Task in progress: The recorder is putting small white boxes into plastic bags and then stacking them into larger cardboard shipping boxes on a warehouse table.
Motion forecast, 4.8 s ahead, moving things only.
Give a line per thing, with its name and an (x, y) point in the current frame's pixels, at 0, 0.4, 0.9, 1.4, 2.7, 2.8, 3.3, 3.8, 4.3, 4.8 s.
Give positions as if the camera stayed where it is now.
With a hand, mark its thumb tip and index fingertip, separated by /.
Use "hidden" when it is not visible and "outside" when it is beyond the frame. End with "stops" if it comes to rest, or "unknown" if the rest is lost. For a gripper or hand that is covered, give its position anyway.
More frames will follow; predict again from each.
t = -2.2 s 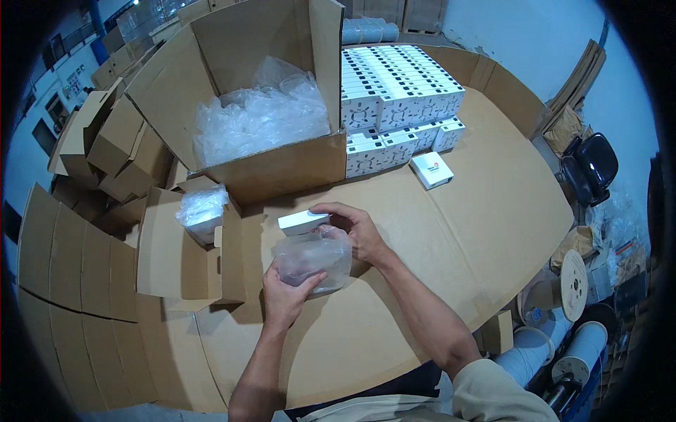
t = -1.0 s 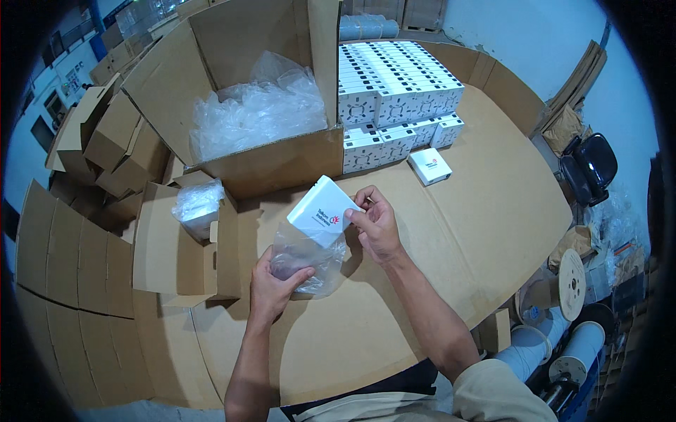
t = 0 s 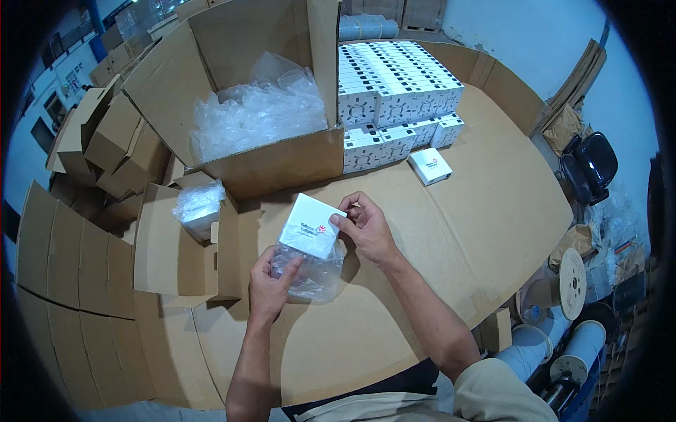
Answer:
small white box with logo: (313, 227) (308, 232) (301, 240) (294, 233) (303, 250) (304, 249) (305, 241) (308, 245) (308, 246) (300, 247)
clear plastic bag: (309, 271) (306, 270) (301, 274) (299, 271) (306, 252) (304, 249) (304, 240) (307, 241) (307, 243) (298, 244)
left hand: (304, 261)/(294, 249) (291, 254)/(291, 247) (283, 252)/(280, 240) (268, 246)/(263, 238) (264, 243)/(262, 238) (262, 246)/(260, 239) (265, 240)/(261, 228) (287, 243)/(286, 234) (278, 241)/(278, 237) (271, 237)/(269, 231)
right hand: (333, 216)/(339, 210) (329, 219)/(339, 219) (320, 230)/(327, 219) (314, 251)/(319, 230) (330, 236)/(335, 232) (331, 239)/(335, 234) (329, 228)/(332, 219) (323, 229)/(319, 225) (329, 226)/(328, 222) (317, 233)/(310, 226)

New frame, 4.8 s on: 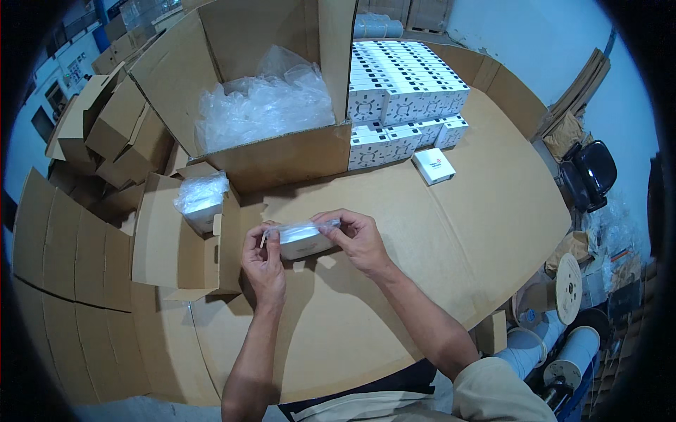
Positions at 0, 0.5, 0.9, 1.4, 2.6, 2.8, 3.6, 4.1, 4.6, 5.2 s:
small white box with logo: (303, 242) (312, 241) (314, 241) (316, 241) (318, 238) (315, 238) (239, 181) (202, 198) (194, 215) (201, 220)
clear plastic bag: (302, 238) (310, 236) (311, 237) (314, 237) (318, 235) (315, 237) (238, 179) (201, 197) (194, 213) (201, 218)
left hand: (274, 231)/(272, 225) (292, 236)/(289, 237) (285, 231)/(277, 242) (287, 228)/(277, 234) (314, 243)/(307, 227) (316, 241)/(304, 220) (309, 341)/(292, 315) (307, 339)/(292, 316) stops
right hand: (321, 228)/(314, 221) (330, 222)/(324, 223) (330, 220)/(335, 230) (334, 228)/(334, 212) (329, 240)/(327, 225) (331, 238)/(327, 220) (275, 183)/(273, 166) (235, 196)/(228, 179) (221, 210)/(209, 196) (216, 216)/(220, 215)

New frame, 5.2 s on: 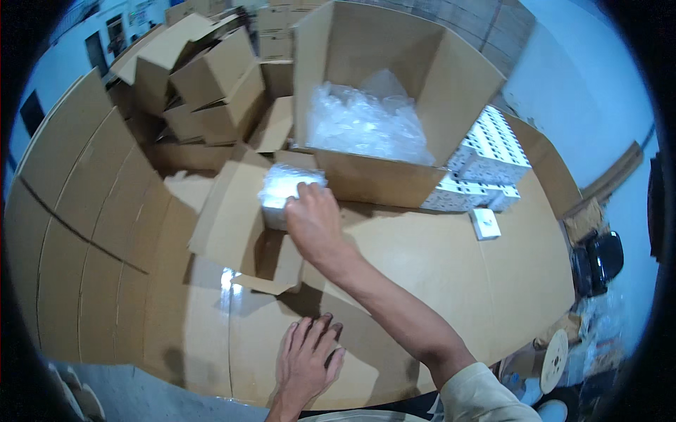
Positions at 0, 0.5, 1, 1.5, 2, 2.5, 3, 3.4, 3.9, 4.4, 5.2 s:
small white box with logo: (481, 169) (481, 169) (481, 169) (477, 167) (485, 190) (432, 236) (388, 237) (385, 238) (384, 244) (384, 246) (396, 246)
left hand: (341, 352)/(337, 329) (329, 340)/(335, 316) (361, 265)/(365, 241) unknown
right hand: (293, 210)/(295, 210) (337, 230)/(341, 196) (468, 190)/(474, 166) (475, 180)/(481, 158) (483, 195)/(485, 179) (430, 247)/(431, 225) (400, 267)/(403, 248) (398, 254)/(404, 231) (397, 258)/(401, 243) (398, 260)/(402, 244) (409, 277)/(413, 255)

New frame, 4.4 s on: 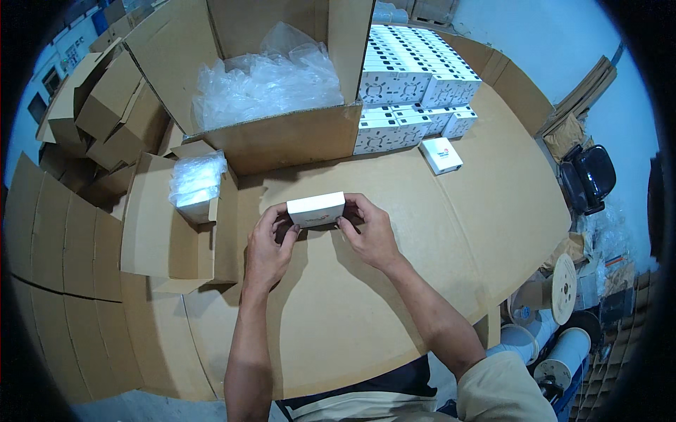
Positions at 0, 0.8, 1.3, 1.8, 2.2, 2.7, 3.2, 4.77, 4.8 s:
clear plastic bag: hidden hidden hidden (242, 65) (238, 16) (254, 96) (328, 263) stops
left hand: (295, 227)/(291, 210) (281, 107)/(283, 89) (247, 96)/(250, 83) (235, 61)/(231, 57) (219, 10)/(211, 15) (209, 108)/(218, 107) (294, 272)/(290, 274) (275, 239)/(285, 250) (280, 241)/(289, 251)
right hand: (342, 220)/(341, 201) (361, 236)/(358, 210) (362, 243)/(359, 219) (360, 244)/(355, 222) (359, 243)/(357, 221) (357, 231)/(364, 202) (355, 240)/(343, 244) (344, 255)/(343, 256) (347, 249)/(343, 252)

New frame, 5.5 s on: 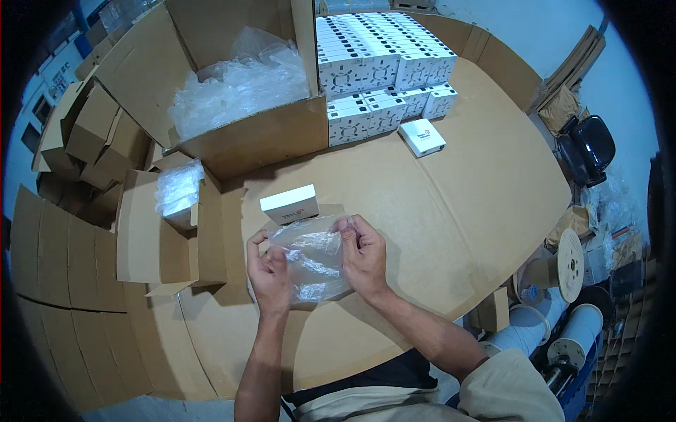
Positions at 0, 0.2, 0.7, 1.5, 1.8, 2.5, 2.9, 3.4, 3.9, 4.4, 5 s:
clear plastic bag: (312, 260) (315, 262) (311, 268) (307, 270) (307, 272) (308, 271) (302, 264) (305, 259) (305, 258) (308, 249) (310, 245)
left hand: (270, 240)/(280, 240) (297, 247)/(302, 247) (298, 248)/(294, 245) (295, 249)/(289, 248) (298, 249)/(290, 248) (295, 246)/(292, 247) (314, 260)/(294, 243) (321, 273)/(303, 247) (324, 276)/(305, 253) stops
right hand: (341, 219)/(335, 232) (333, 225)/(328, 234) (330, 228)/(323, 232) (318, 244)/(314, 227) (320, 243)/(317, 231) (315, 248)/(312, 241) (307, 240)/(304, 232) (310, 240)/(308, 233) (306, 253)/(297, 246) (311, 219)/(311, 218) (312, 231)/(305, 202)

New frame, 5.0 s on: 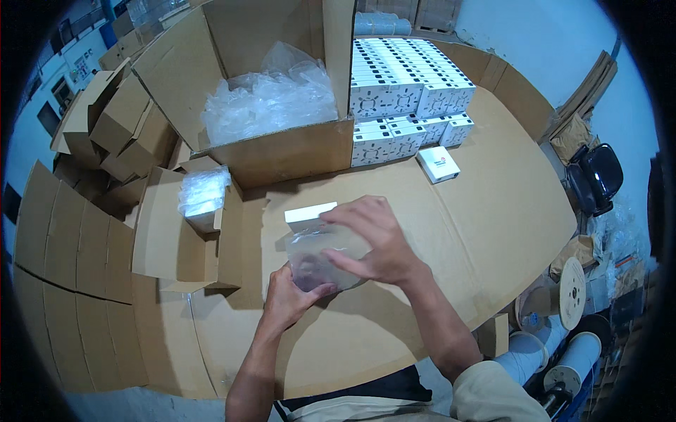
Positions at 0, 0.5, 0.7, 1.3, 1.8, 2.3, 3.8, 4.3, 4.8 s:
small white box with logo: (309, 217) (309, 217) (309, 217) (332, 210) (346, 183) (331, 213) (322, 251) (323, 258) (320, 254)
left hand: (334, 287)/(318, 265) (333, 284)/(320, 269) (331, 286)/(317, 275) (328, 283)/(314, 270) (328, 285)/(313, 272) (328, 284)/(313, 267) (306, 256)/(304, 245) (292, 233)/(299, 230) (278, 233)/(293, 230)
right hand: (332, 245)/(330, 217) (355, 203)/(345, 188) (350, 208)/(339, 192) (350, 214)/(345, 196) (373, 197)/(380, 191) (361, 211)/(369, 202) (341, 222)/(338, 219) (344, 218)/(342, 208) (345, 219)/(338, 218)

